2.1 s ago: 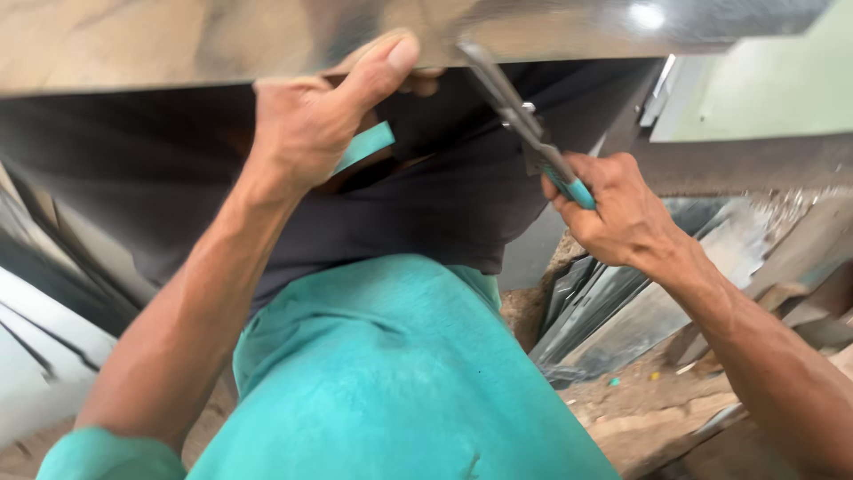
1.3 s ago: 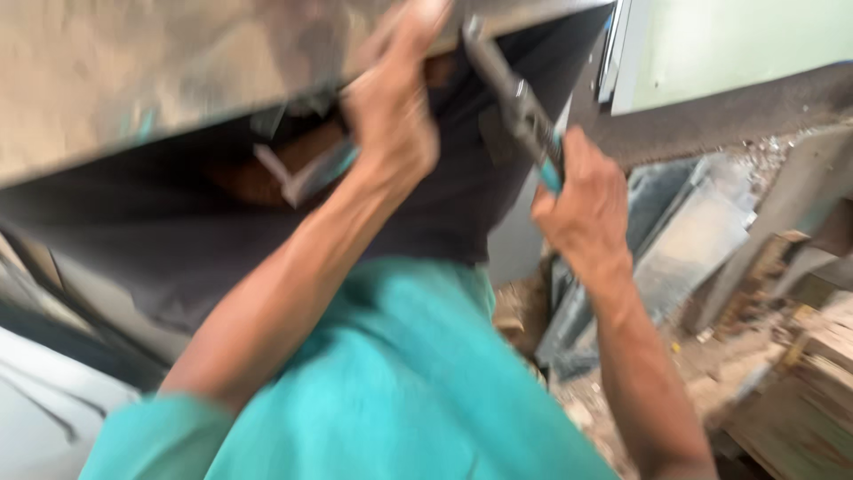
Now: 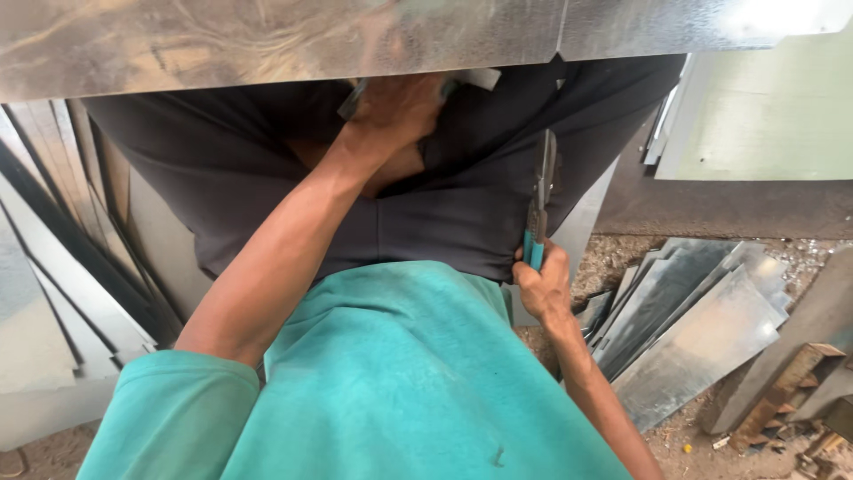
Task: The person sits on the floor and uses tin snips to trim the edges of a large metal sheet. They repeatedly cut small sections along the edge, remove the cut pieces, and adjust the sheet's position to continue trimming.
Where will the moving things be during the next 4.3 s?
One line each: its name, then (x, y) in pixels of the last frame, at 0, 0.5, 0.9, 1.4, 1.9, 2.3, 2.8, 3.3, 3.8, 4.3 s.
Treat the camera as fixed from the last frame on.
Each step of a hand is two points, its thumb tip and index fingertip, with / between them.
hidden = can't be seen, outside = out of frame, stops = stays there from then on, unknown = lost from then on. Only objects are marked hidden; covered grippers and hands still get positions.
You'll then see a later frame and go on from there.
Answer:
tin snips with teal handles: (538, 211) (548, 166) (497, 192) (438, 122) (461, 120) (468, 162) (537, 141) (504, 238) stops
large shiny metal sheet: (360, 37) (362, 31) (291, 33) (288, 67) (289, 79) (278, 107) (239, 90) outside outside (230, 23)
left hand: (457, 89)/(470, 56) outside (275, 66)/(304, 50) (289, 105)/(313, 86) (319, 91)/(343, 78) (441, 111)/(460, 78) (438, 31)/(438, 34) (385, 165)/(334, 91) (59, 140)/(80, 169) (213, 218)/(223, 198)
right hand: (519, 265)/(520, 258) (526, 247)/(512, 236) (512, 252)/(500, 248) (503, 193)/(475, 168) (526, 195)/(499, 179) (444, 255)/(440, 240) (567, 217)/(581, 193) (561, 221)/(567, 205) outside/(498, 36) (546, 14)/(538, 51)

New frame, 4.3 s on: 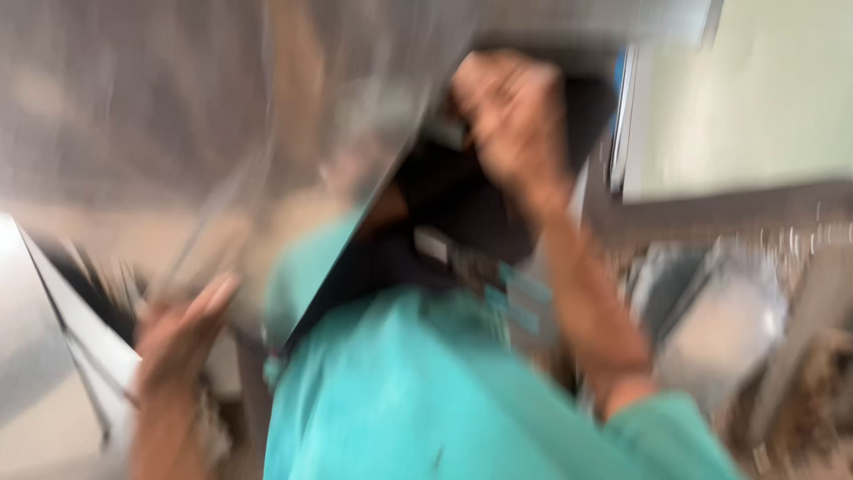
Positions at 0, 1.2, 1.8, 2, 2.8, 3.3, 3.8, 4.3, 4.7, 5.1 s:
tin snips with teal handles: (473, 271) (473, 271) (473, 271) (491, 270) (574, 284) (504, 252) (543, 268) (456, 221) (441, 214) (445, 212)
large shiny metal sheet: (227, 133) (354, 136) (362, 124) (370, 149) (429, 126) (424, 142) (419, 149) (310, 113) (322, 137) (325, 115)
small brown notched marking gauge: hidden hidden (531, 86) (532, 115) (534, 203) stops
left hand: (223, 289)/(230, 270) (452, 154)/(451, 186) (449, 163)/(452, 176) (451, 144)/(453, 176) (512, 157)/(511, 158) (495, 183)/(489, 171) (520, 197)/(516, 209) (310, 222)/(310, 218) (335, 226)/(340, 220) (345, 226)/(350, 227)
right hand: (473, 89)/(475, 117) (509, 242)/(496, 238) (528, 74)/(525, 62) (487, 222)/(472, 210) (548, 318)/(539, 307) (505, 309)/(489, 282) (535, 318)/(528, 320) (493, 283)/(463, 259) (472, 272)/(444, 253) (468, 262)/(456, 256)

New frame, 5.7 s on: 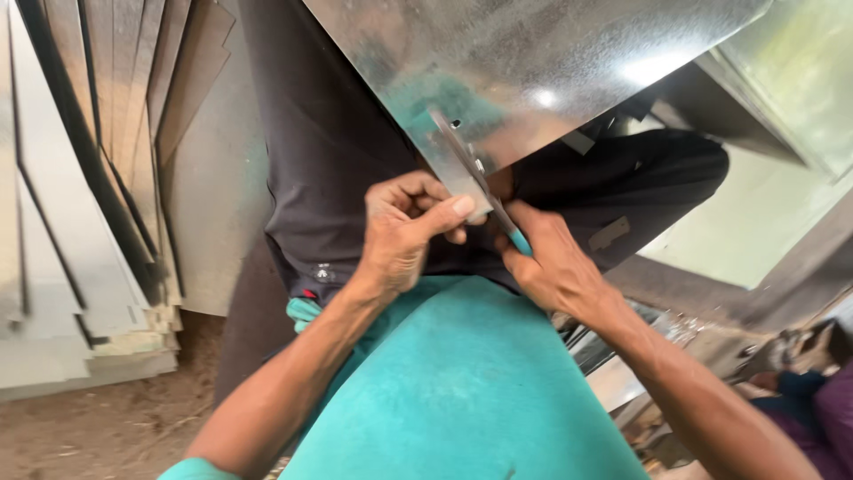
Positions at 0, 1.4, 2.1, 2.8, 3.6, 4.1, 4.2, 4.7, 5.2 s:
tin snips with teal handles: (480, 184) (530, 180) (457, 122) (581, 230) (564, 235) (582, 232) (553, 223) (505, 220) (499, 226)
large shiny metal sheet: (533, 64) outside outside (495, 77) (480, 103) (495, 104) (440, 67) (486, 96) (432, 59)
left hand: (466, 203)/(459, 204) (430, 115)/(434, 135) (303, 138)/(311, 119) (569, 156)/(563, 150) (599, 189)/(593, 178) (596, 181)/(589, 177) (525, 159)/(519, 159) (453, 181)/(446, 181) (322, 74)/(366, 71)
right hand: (503, 242)/(498, 233) (551, 235)/(537, 222) (521, 173)/(500, 162) (552, 299)/(531, 261) (512, 277)/(506, 265) (525, 265)/(518, 259) (535, 268)/(529, 253) (530, 275)/(514, 258) (520, 285)/(516, 265)

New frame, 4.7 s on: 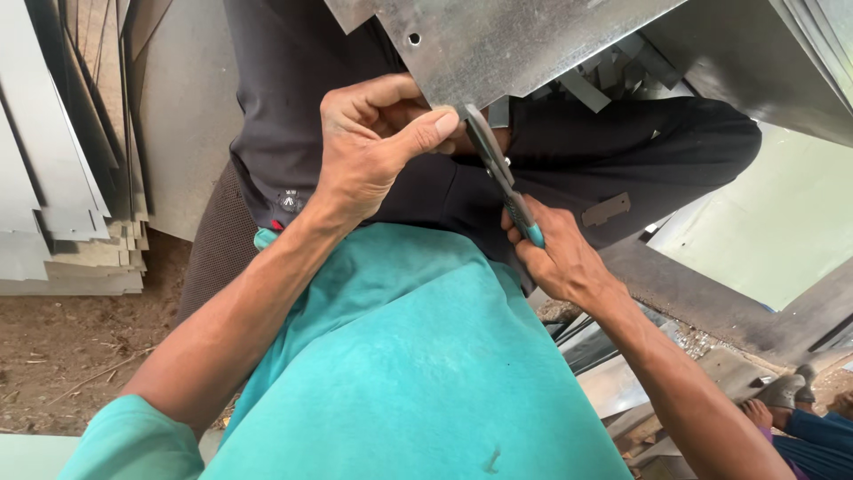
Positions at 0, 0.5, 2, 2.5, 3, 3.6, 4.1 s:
tin snips with teal handles: (504, 180) (505, 193) (571, 273) stops
large shiny metal sheet: (500, 40) outside outside outside outside outside outside
left hand: (444, 117)/(438, 119) outside (620, 61)/(615, 70) (606, 32)/(606, 35) (852, 6)/outside (472, 8)/(489, 3) (512, 62)/(586, 59)
right hand: (524, 245)/(510, 227) (515, 261)/(514, 239) (832, 176)/(827, 159) outside outside (590, 206)/(600, 202) (605, 87)/(590, 81)

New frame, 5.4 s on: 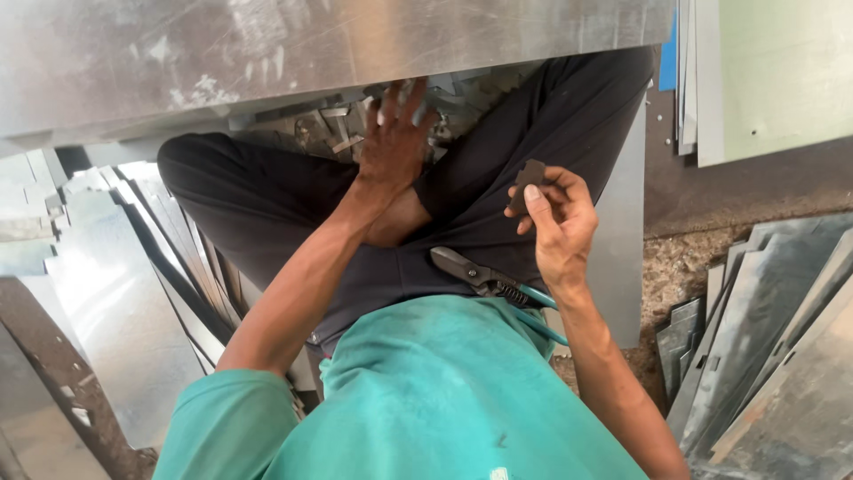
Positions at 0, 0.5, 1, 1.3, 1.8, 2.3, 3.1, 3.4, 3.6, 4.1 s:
tin snips with teal handles: (493, 283) (493, 283) (493, 283) (493, 283) (493, 283) (493, 283) (532, 291) (595, 282) (549, 241) (513, 215)
large shiny metal sheet: (320, 51) (318, 28) (404, 113) (415, 121) (421, 127) (401, 129) (505, 129) (335, 195) (317, 204) (324, 218)
small brown notched marking gauge: (529, 184) (605, 175) (629, 165) (628, 167) (626, 169) (595, 161) (561, 208) stops
left hand: (422, 129)/(444, 99) (461, 43)/outside (468, 148)/(553, 117) (485, 170)/(559, 118) (480, 156)/(554, 112) (467, 161)/(546, 112) (513, 142)/(520, 166) (281, 247)/(279, 232) (361, 275)/(355, 247) (386, 279)/(402, 260)
right hand: (534, 191)/(538, 175) (594, 185)/(607, 165) (622, 176)/(633, 165) (571, 164)/(588, 155) (633, 195)/(636, 182) (575, 156)/(571, 170) (567, 323)/(573, 309) (596, 311)/(588, 305) (585, 311)/(546, 269) (542, 274)/(520, 257)

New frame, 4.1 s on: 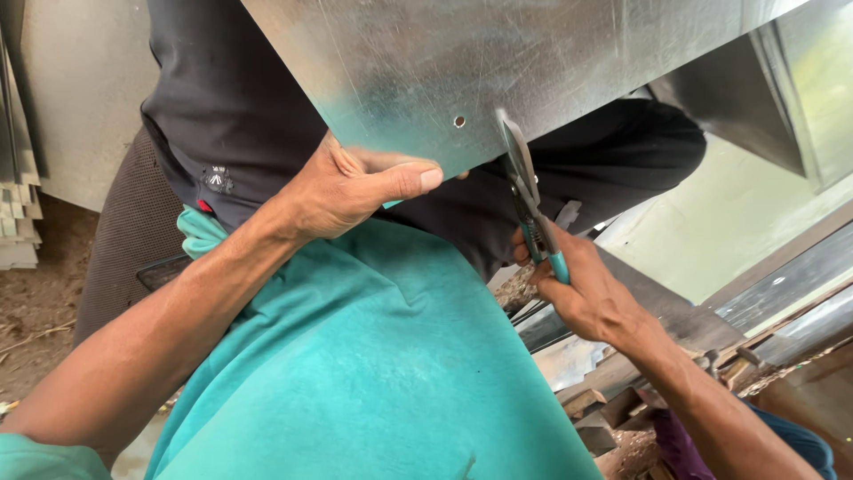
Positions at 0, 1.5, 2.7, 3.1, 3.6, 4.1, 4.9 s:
tin snips with teal handles: (530, 200) (586, 227) (596, 230) (579, 215) (560, 276) (513, 190) (528, 173)
large shiny metal sheet: (480, 69) (555, 85) (598, 40) (608, 46) (561, 6) (558, 29) (559, 55)
narrow metal strip: hidden hidden hidden hidden (670, 172) (568, 103) (588, 123)
left hand: (430, 185)/(443, 171) (572, 191)/(567, 178) (604, 170)/(596, 156) (614, 174)/(604, 163) (559, 95)/(543, 87) (475, 130)/(476, 74) (463, 141)/(495, 86)
right hand: (550, 282)/(527, 248) (493, 272)/(487, 244) (503, 263)/(509, 213) (494, 237)/(494, 211) (501, 323)/(494, 288) (537, 278)/(512, 223) (545, 244)/(542, 239)

